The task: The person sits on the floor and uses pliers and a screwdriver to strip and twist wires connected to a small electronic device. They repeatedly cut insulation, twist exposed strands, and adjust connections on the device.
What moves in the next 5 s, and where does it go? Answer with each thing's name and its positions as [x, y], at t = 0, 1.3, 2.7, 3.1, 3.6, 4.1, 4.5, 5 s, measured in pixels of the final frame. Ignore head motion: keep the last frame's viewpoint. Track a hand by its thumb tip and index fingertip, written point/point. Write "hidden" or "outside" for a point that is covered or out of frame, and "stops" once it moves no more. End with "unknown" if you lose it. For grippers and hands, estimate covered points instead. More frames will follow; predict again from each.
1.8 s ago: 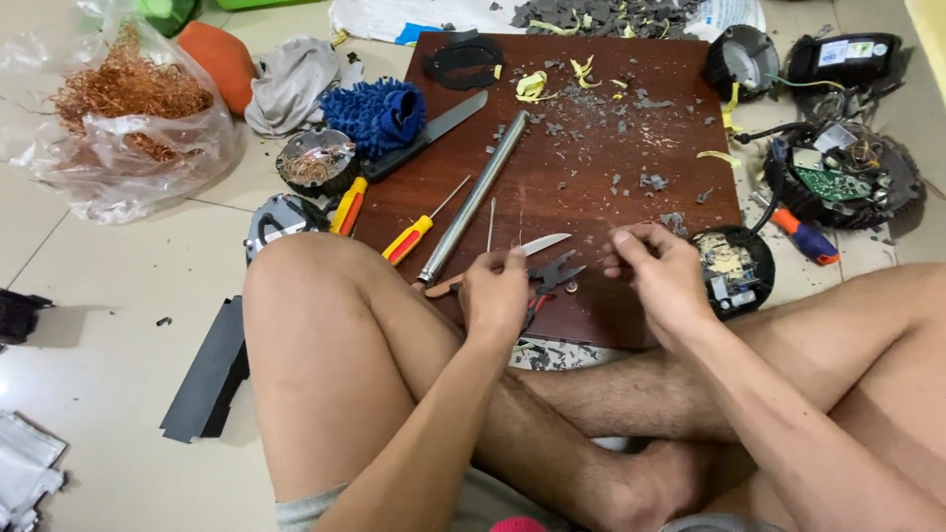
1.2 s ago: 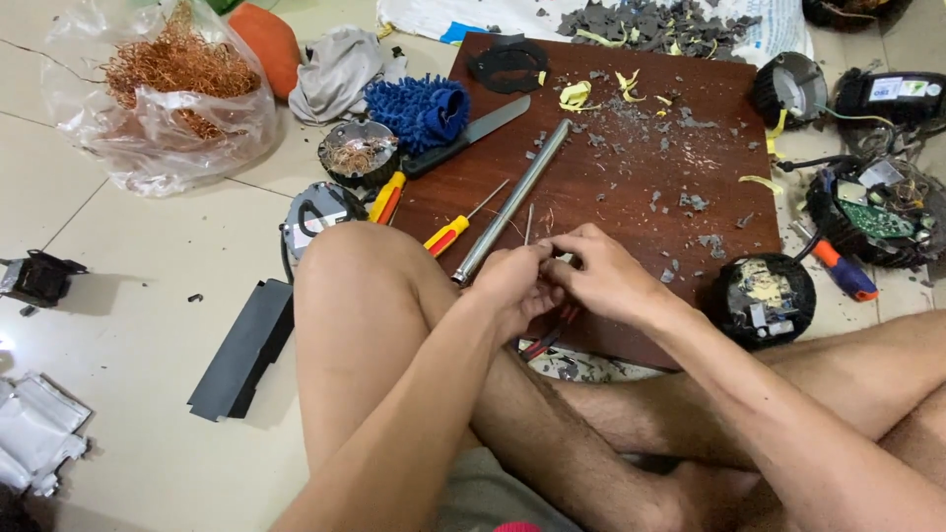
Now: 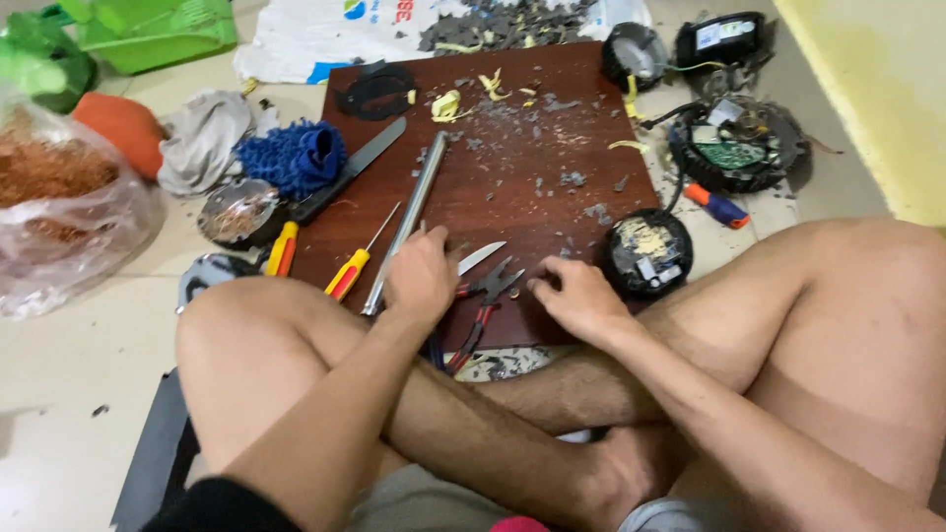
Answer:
thin copper wire: hidden [523, 293] [519, 283] [527, 288] [518, 286] [529, 288] [567, 279] [564, 302]
left hand: [452, 260]/[444, 252] [521, 310]/[530, 285] [504, 290]/[515, 299] [527, 294]/[538, 309] [501, 295]/[509, 310] [531, 301]/[537, 322] [474, 290]/[484, 296] [503, 295]/[515, 303]
right hand: [535, 286]/[530, 281] [525, 290]/[524, 295] [532, 285]/[526, 289] [534, 273]/[529, 276] [525, 279]/[522, 281] [540, 270]/[536, 273] [575, 242]/[572, 245] [551, 279]/[543, 282]

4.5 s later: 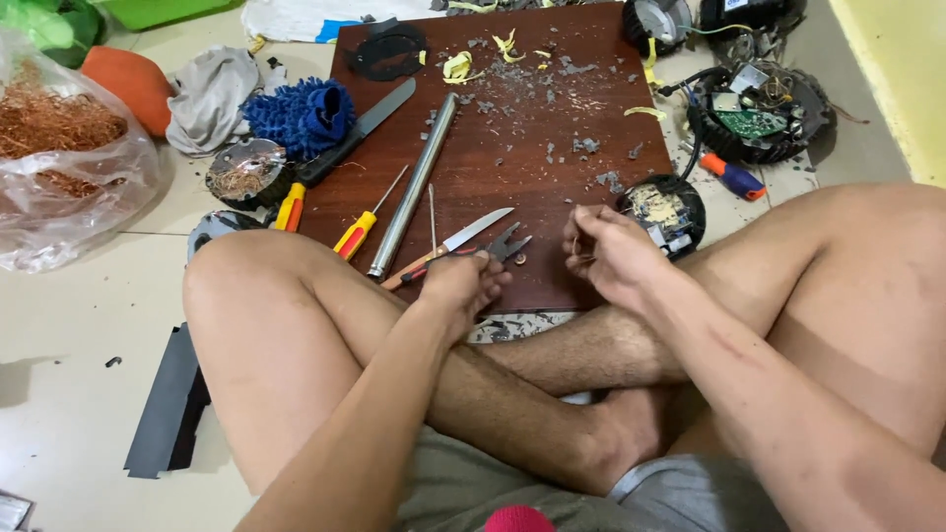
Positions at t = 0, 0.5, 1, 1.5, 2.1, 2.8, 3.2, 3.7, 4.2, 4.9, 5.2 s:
thin copper wire: [573, 245] [569, 269] [527, 261] [533, 259] [534, 260] [533, 257] [542, 260] [542, 270] [526, 259] [547, 239] [510, 272]
left hand: [480, 255]/[490, 263] [509, 261]/[520, 270] [515, 259]/[524, 273] [523, 277]/[508, 280] [515, 270]/[509, 259] [517, 275]/[520, 261] [520, 275]/[522, 262] [509, 262]/[511, 259] [503, 260]/[509, 253] [519, 260]/[521, 251] [468, 236]/[470, 234]
right hand: [583, 207]/[580, 211] [558, 245]/[550, 249] [530, 261]/[523, 266] [533, 256]/[534, 271] [540, 260]/[541, 267] [544, 254]/[548, 257] [552, 243]/[548, 258] [555, 243]/[551, 260] [541, 259]/[553, 262] [579, 217]/[590, 224] [512, 283]/[536, 299]

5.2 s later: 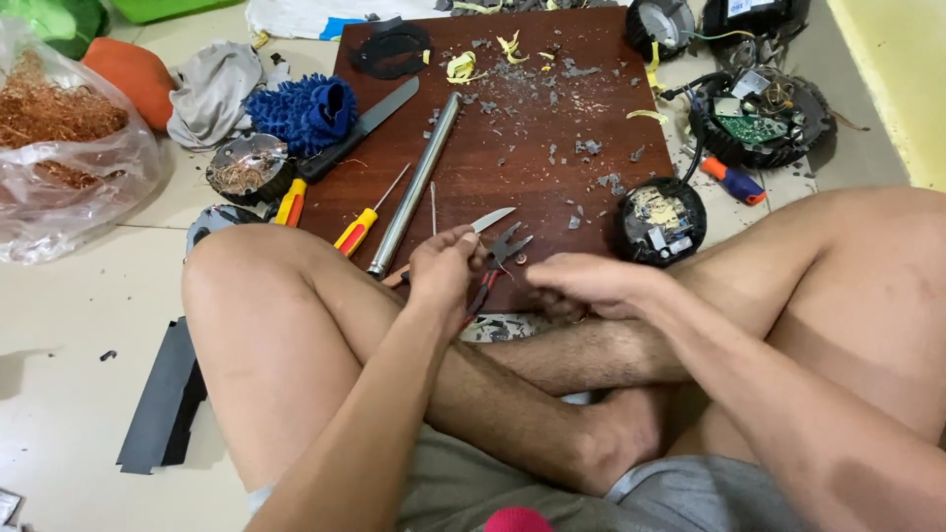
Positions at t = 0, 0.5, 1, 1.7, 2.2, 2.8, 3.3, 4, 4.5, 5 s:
thin copper wire: [510, 270] [528, 238] [517, 261] [538, 257] [567, 239] [581, 255] hidden hidden hidden hidden
left hand: [468, 234]/[470, 231] [498, 263]/[500, 256] [500, 249]/[501, 246] [521, 259]/[522, 250] [500, 265]/[502, 258] [507, 281]/[516, 275] [457, 243]/[496, 252] [355, 214]/[371, 224] [148, 143]/[205, 142] [441, 218]/[454, 238]
right hand: [511, 281]/[535, 298] [564, 237]/[539, 219] [515, 278]/[528, 308] [562, 237]/[559, 251] [588, 203]/[600, 220] [594, 218]/[604, 218] [494, 288]/[482, 275] [537, 245]/[540, 245] [515, 295]/[516, 290] [480, 263]/[474, 245]

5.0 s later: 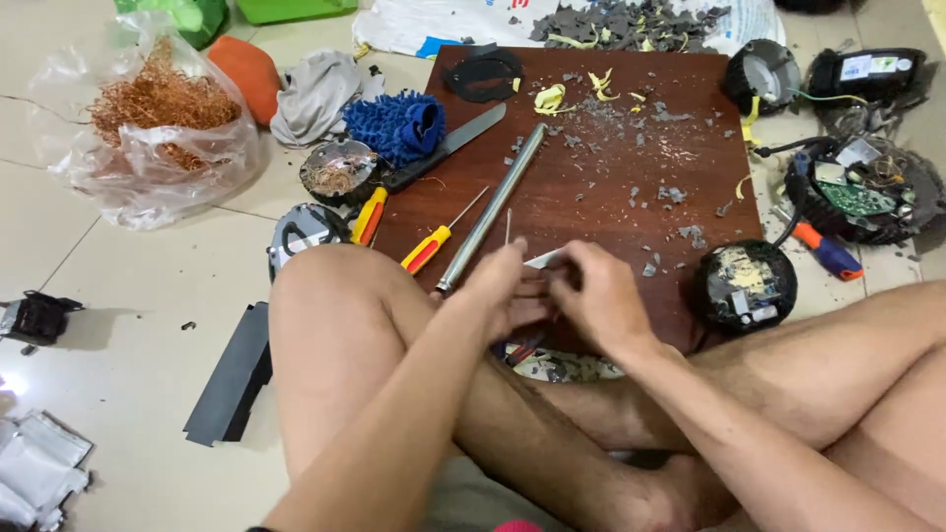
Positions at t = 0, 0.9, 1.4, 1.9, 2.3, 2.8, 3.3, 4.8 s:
blue-handled screwdriver: [508, 231] [508, 231] [508, 231] [508, 231] [508, 231] [508, 231] [508, 231] [521, 261]
small wire-wound coil: hidden [596, 284] [605, 299] [597, 301] [607, 293] [610, 295] [614, 294] hidden
left hand: [513, 235]/[521, 256] [562, 269]/[558, 258] [597, 305]/[598, 290] [592, 308]/[591, 298] [604, 303]/[597, 308] [604, 309]/[593, 318] [604, 300]/[603, 303] [521, 296]/[503, 284]
right hand: [551, 288]/[547, 268] [597, 293]/[599, 287] [606, 298]/[602, 296] [603, 301]/[600, 302] [605, 292]/[598, 290] [608, 301]/[595, 311] [623, 283]/[614, 287] [618, 294]/[617, 284]

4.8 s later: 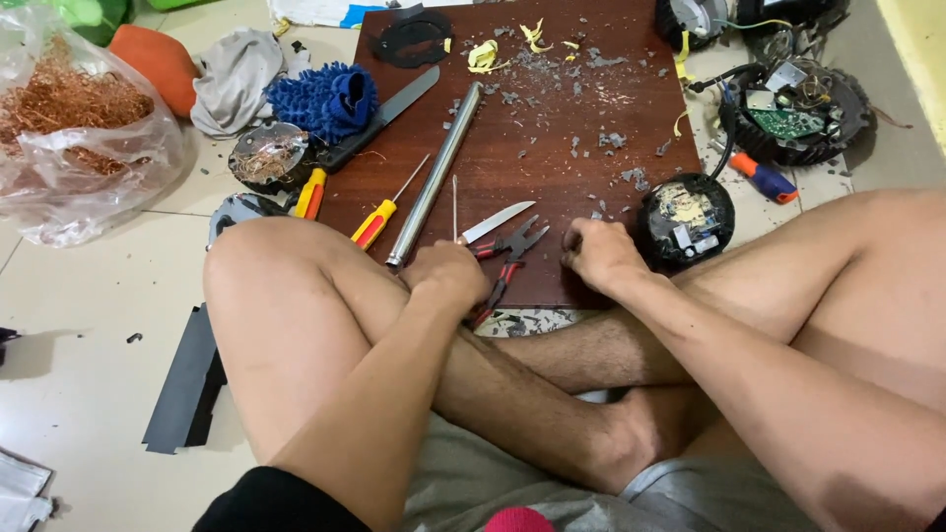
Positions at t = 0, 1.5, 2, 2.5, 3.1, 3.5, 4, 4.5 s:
blue-handled screwdriver: [455, 233] [500, 284] [508, 283] [523, 280] [538, 277] [518, 246] [532, 218] [532, 218]
small wire-wound coil: hidden [565, 256] [566, 256] [566, 254] [565, 252] [591, 218] [552, 237] [541, 250]
left hand: [467, 270]/[450, 262] [489, 297]/[508, 296] [488, 303]/[506, 304] [581, 251]/[587, 237] [518, 300]/[514, 304] [515, 270]/[519, 256] [548, 244]/[547, 235] [524, 243]/[535, 247]
right hand: [565, 258]/[563, 248] [566, 262]/[565, 250] [567, 261]/[563, 250] [577, 254]/[572, 247] [567, 256]/[565, 248] [589, 218]/[597, 212] [553, 245]/[557, 228] [547, 255]/[551, 243]

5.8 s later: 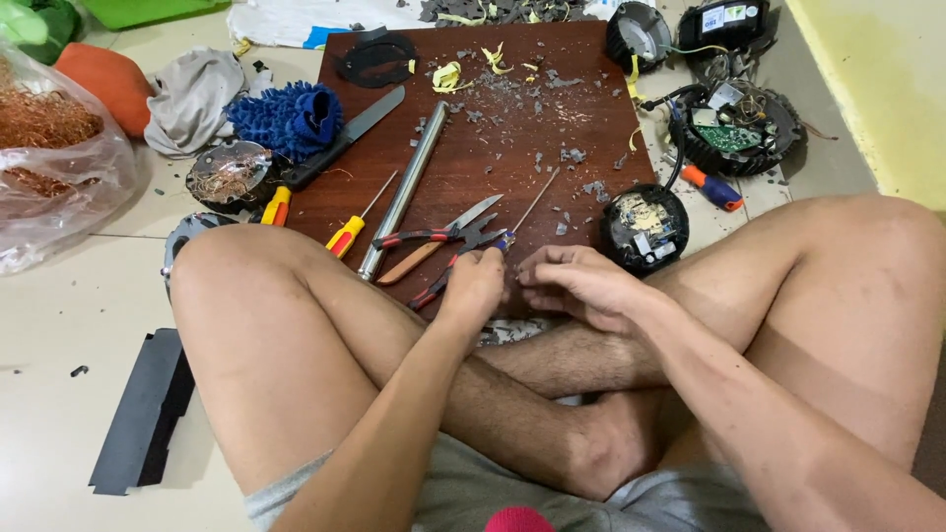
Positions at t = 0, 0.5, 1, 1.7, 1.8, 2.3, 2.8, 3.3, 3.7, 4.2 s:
small wire-wound coil: [517, 273] [534, 250] [535, 248] [533, 259] [528, 270] [538, 258] [524, 263] [514, 271] [518, 277] [530, 270]
left hand: [500, 261]/[508, 272] [489, 252]/[500, 264] [483, 248]/[491, 258] [526, 276]/[526, 270] [519, 282]/[523, 277] [521, 290]/[524, 287] [525, 282]/[525, 257] [511, 269]/[508, 262] [506, 269]/[504, 262] [520, 271]/[513, 268]
right hand: [523, 276]/[519, 270] [539, 254]/[533, 249] [553, 245]/[548, 244] [538, 249]/[536, 256] [532, 259]/[531, 268] [544, 250]/[543, 257] [522, 255]/[527, 269] [522, 279]/[517, 278] [518, 288]/[513, 288] [539, 270]/[528, 281]

